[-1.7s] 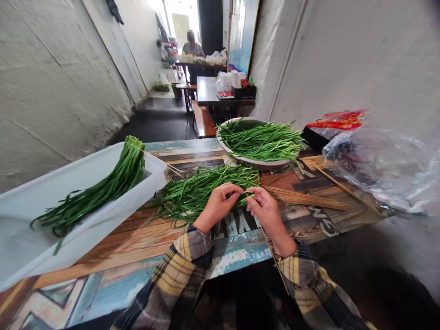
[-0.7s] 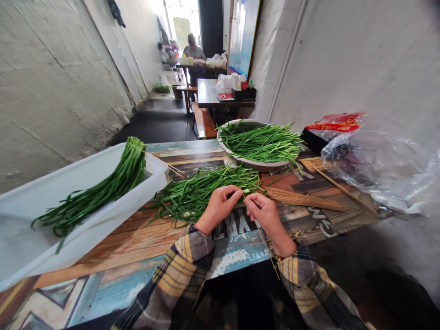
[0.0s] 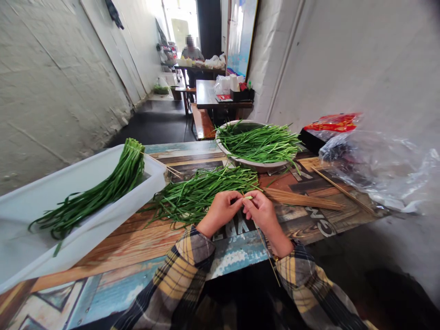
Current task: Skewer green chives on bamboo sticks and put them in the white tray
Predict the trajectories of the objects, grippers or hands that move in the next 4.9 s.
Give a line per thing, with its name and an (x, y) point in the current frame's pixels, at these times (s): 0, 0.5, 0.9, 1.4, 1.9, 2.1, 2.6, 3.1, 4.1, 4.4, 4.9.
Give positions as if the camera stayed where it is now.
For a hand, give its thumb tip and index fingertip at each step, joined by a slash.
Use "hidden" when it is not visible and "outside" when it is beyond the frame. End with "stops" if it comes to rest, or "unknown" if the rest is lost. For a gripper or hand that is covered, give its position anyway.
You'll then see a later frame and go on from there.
green chive stalk: hidden hidden (233, 190) (237, 191) (237, 189) (241, 192) stops
left hand: (245, 200)/(245, 206) (231, 191)/(232, 190) (231, 190)/(234, 192) (235, 191)/(238, 194) (235, 192)/(240, 189) (238, 193)/(241, 194) (238, 190)/(239, 197) (238, 191)/(239, 196) (238, 193)/(240, 197) (238, 193)/(240, 196) (240, 195)/(241, 200)
right hand: (245, 198)/(245, 198) (246, 198)/(246, 201) (246, 197)/(246, 198) (248, 196)/(244, 194) (247, 198)/(243, 195) (247, 198)/(242, 194) (245, 200)/(240, 196) (246, 200)/(241, 196) (246, 200)/(245, 187) (246, 199)/(245, 191) (246, 200)/(244, 186)

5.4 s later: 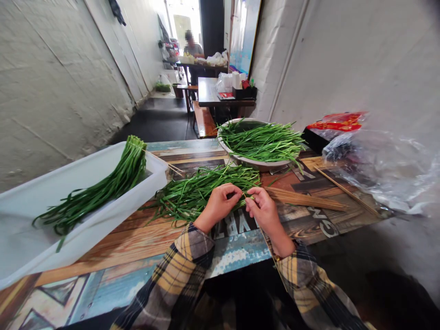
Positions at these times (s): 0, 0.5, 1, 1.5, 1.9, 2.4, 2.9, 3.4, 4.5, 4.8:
left hand: (242, 194)/(244, 200) (242, 194)/(246, 198) (243, 195)/(243, 200) (241, 194)/(243, 198) (234, 193)/(236, 193) (232, 192)/(238, 190) (238, 192)/(241, 196) (238, 191)/(240, 195) (238, 193)/(242, 197) (239, 195)/(243, 199)
right hand: (247, 199)/(248, 195) (246, 199)/(248, 192) (245, 201)/(246, 191) (246, 200)/(246, 196) (246, 200)/(246, 197) (246, 199)/(244, 195) (246, 200)/(243, 193) (246, 200)/(241, 194) (246, 201)/(246, 186) (246, 201)/(246, 192)

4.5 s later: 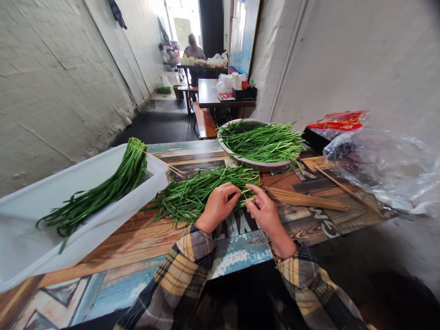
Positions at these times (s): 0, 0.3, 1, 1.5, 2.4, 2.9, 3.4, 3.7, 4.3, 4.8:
bamboo skewer: (265, 238) (265, 238) (266, 242) (265, 238) (266, 246) (268, 248) (266, 242) stops
right hand: (246, 201)/(247, 187) (246, 201)/(246, 193) (253, 194)/(248, 194) (257, 192)/(247, 194) (249, 199)/(247, 205) (247, 199)/(244, 200) (249, 197)/(244, 197) stops

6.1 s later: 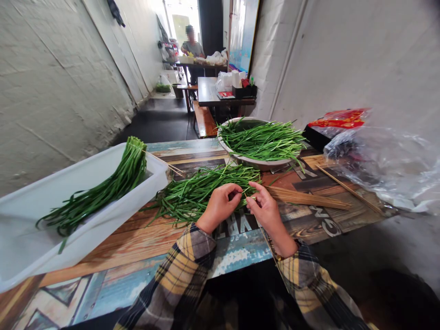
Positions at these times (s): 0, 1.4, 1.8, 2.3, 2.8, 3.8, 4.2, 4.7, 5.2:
bamboo skewer: (267, 239) (267, 240) (267, 240) (268, 245) (266, 246) (268, 250) (268, 251) (266, 241) (267, 243)
right hand: (248, 198)/(249, 184) (246, 198)/(243, 198) (247, 198)/(245, 197) (247, 198)/(247, 188) (247, 198)/(249, 193) (246, 199)/(248, 205) stops

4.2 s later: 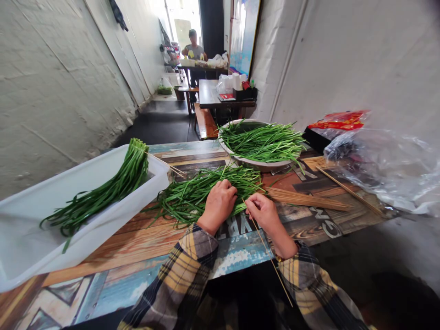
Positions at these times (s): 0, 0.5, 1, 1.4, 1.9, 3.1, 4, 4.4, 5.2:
bamboo skewer: (268, 252) (267, 242) stops
left hand: (235, 196)/(236, 196) (234, 192)/(236, 193) (236, 197)/(236, 199) (234, 193)/(237, 194) (242, 194)/(245, 194) stops
right hand: (246, 200)/(248, 207) (249, 198)/(249, 202) (247, 199)/(248, 204) (249, 197)/(247, 198) (251, 196)/(246, 195) (251, 197)/(248, 195) (248, 199)/(243, 196) stops

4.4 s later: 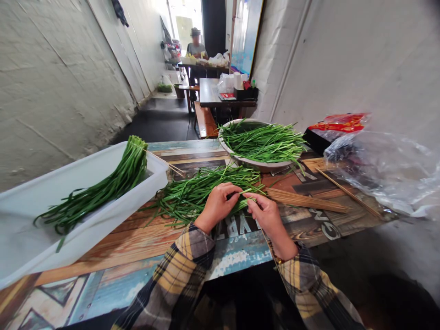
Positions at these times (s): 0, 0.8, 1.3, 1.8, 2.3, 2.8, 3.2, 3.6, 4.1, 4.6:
small bunch of green chives: (240, 205) (240, 205) (240, 205) (241, 204) (244, 200) (233, 209) stops
left hand: (239, 194)/(244, 195) (239, 194)/(245, 195) (240, 196)/(244, 195) (238, 196)/(242, 198) (239, 196)/(244, 198) (219, 181)/(223, 179) (220, 185)/(219, 184) (217, 182)/(222, 181) (215, 180)/(217, 183) (215, 183)/(211, 194)

